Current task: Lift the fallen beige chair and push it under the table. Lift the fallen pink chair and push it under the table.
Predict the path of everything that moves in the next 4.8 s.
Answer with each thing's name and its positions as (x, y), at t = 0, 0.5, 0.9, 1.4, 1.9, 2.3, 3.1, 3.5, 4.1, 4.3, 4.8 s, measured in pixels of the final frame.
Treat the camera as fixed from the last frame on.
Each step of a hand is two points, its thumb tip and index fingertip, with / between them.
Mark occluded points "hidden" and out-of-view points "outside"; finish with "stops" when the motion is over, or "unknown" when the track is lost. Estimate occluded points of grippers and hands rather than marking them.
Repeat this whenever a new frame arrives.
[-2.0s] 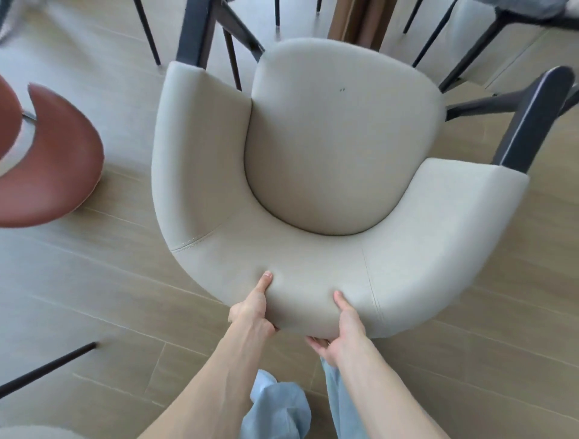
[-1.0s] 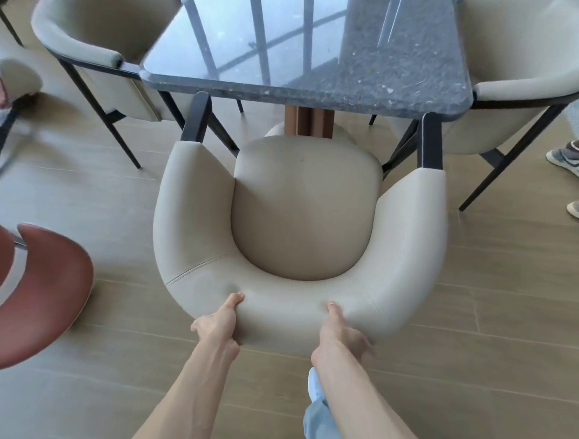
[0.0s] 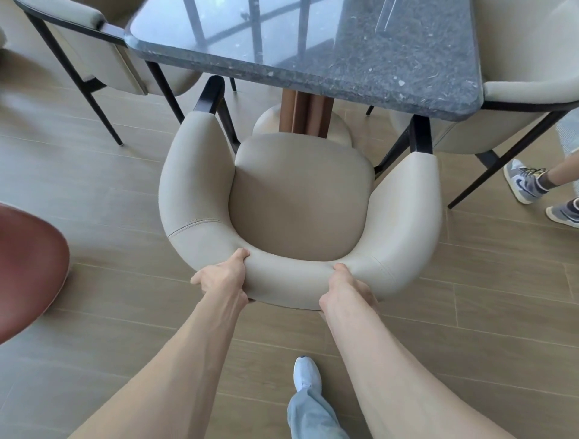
beige armchair with black legs: (299, 217) (292, 196) (267, 182) (267, 182) hidden hidden hidden hidden hidden hidden hidden
pink chair with black legs: (23, 272) (23, 272) (23, 272) (23, 272) (23, 272) (23, 272) (23, 272) (23, 272) outside outside outside
left hand: (252, 247)/(217, 273) (261, 218)/(227, 246) (136, 150)/(140, 161) unknown
right hand: (333, 263)/(345, 295) (336, 234)/(353, 257) (239, 181)/(243, 191) outside unknown

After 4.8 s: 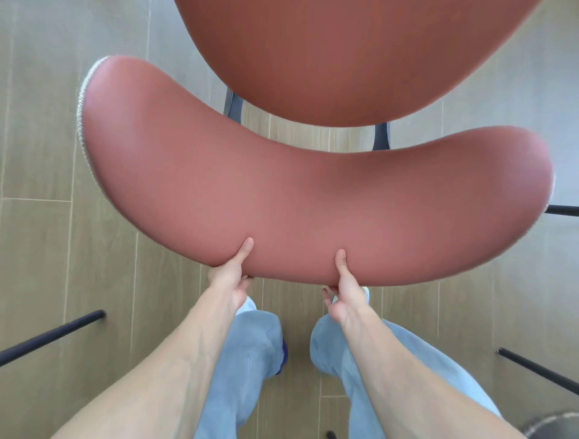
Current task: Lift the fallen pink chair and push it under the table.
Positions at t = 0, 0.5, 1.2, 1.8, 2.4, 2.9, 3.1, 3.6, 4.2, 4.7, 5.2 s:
pink chair with black legs: (330, 100) (367, 59) outside outside outside outside stops
left hand: (256, 241)/(238, 247) (231, 314)/(200, 336) outside outside outside unknown
right hand: (335, 248)/(337, 266) (395, 333)/(395, 381) outside outside outside unknown

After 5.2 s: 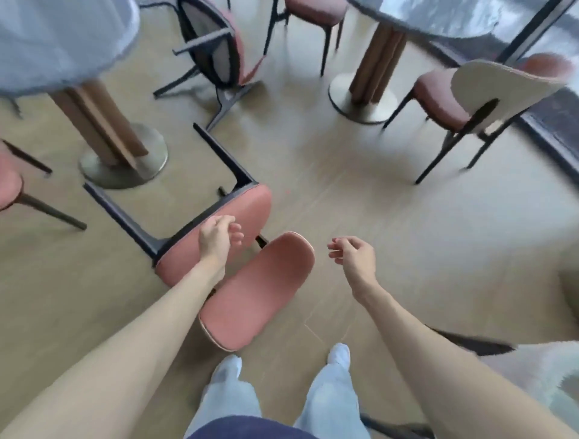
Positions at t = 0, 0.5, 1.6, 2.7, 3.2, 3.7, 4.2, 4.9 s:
pink chair with black legs: (231, 249) (231, 249) (221, 255) (218, 253) (214, 252) (190, 230) (159, 194) (161, 176)
left hand: (231, 221)/(235, 221) (245, 334)/(246, 333) (253, 320)/(254, 326) (247, 327)/(247, 338) (242, 324)/(240, 341) (209, 282)/(205, 300) (156, 220)/(147, 232) (135, 216)/(130, 233)
right hand: (338, 246)/(330, 245) (320, 261)/(316, 267) (276, 291)/(287, 297) (281, 300)/(289, 303) (286, 292)/(304, 295) (254, 249)/(277, 251) (203, 189)/(226, 187) (200, 173)/(217, 182)

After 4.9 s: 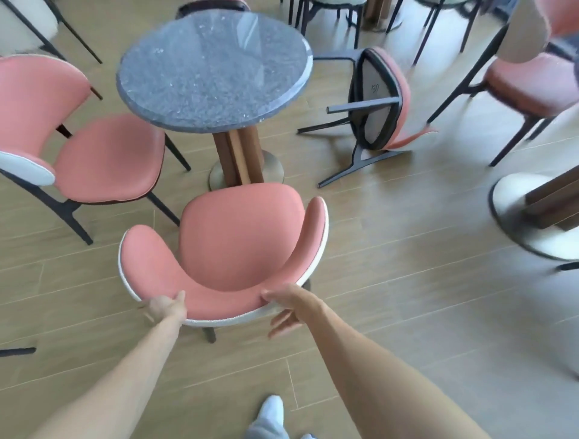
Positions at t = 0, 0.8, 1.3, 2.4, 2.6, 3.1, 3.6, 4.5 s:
pink chair with black legs: (237, 255) hidden hidden (392, 47) stops
pink chair with black legs: (380, 104) (380, 104) (380, 104) (380, 104) (380, 104) (380, 104) (380, 104) (361, 145)
left hand: (183, 298)/(170, 312) outside outside outside outside (434, 38)/(432, 40) (405, 90)/(404, 92) (411, 133)/(415, 138)
right hand: (265, 294)/(283, 304) outside outside outside outside (439, 24)/(436, 30) (406, 84)/(405, 87) (396, 123)/(399, 126)

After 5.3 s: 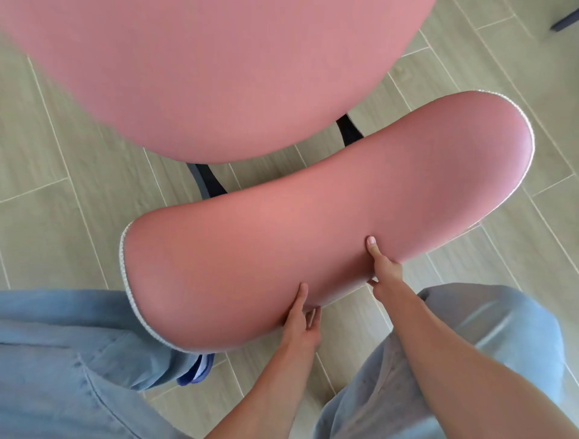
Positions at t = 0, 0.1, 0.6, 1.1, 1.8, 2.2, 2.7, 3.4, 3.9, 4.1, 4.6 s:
pink chair with black legs: (267, 136) (257, 124) (232, 67) outside hidden outside outside (151, 38) stops
left hand: (310, 283)/(307, 293) (308, 280)/(305, 291) (298, 252)/(292, 280) (417, 249)/(354, 336) unknown
right hand: (369, 236)/(377, 252) (370, 230)/(381, 247) (395, 191)/(412, 228) (561, 121)/outside unknown

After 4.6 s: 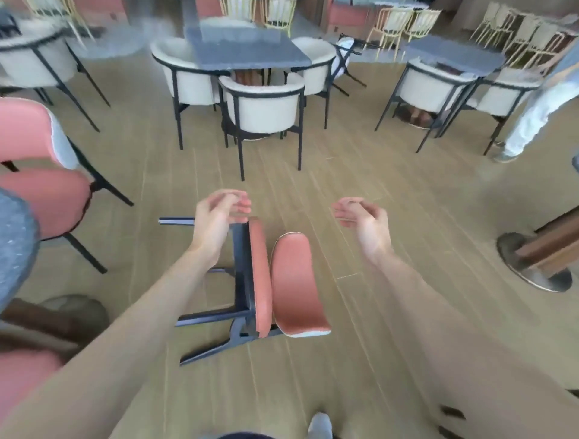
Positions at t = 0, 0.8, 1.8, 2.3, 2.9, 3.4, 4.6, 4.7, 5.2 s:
pink chair with black legs: (261, 281) (261, 281) (261, 281) (261, 281) (265, 290) (277, 272) (253, 246) (242, 250) (202, 263)
left hand: (237, 201)/(248, 201) (223, 202)/(228, 200) (311, 283)/(310, 282) (320, 307)/(322, 308) (315, 307)/(314, 313) (331, 284)/(334, 292) (293, 248)/(302, 261) (282, 250)/(289, 263) (236, 261)/(242, 265)
right hand: (346, 207)/(337, 208) (282, 157)/(277, 159) (295, 231)/(296, 234) (312, 280)/(313, 278) (308, 276)/(306, 277) (318, 251)/(318, 251) (278, 206)/(277, 201) (268, 206)/(267, 201) (224, 210)/(223, 204)

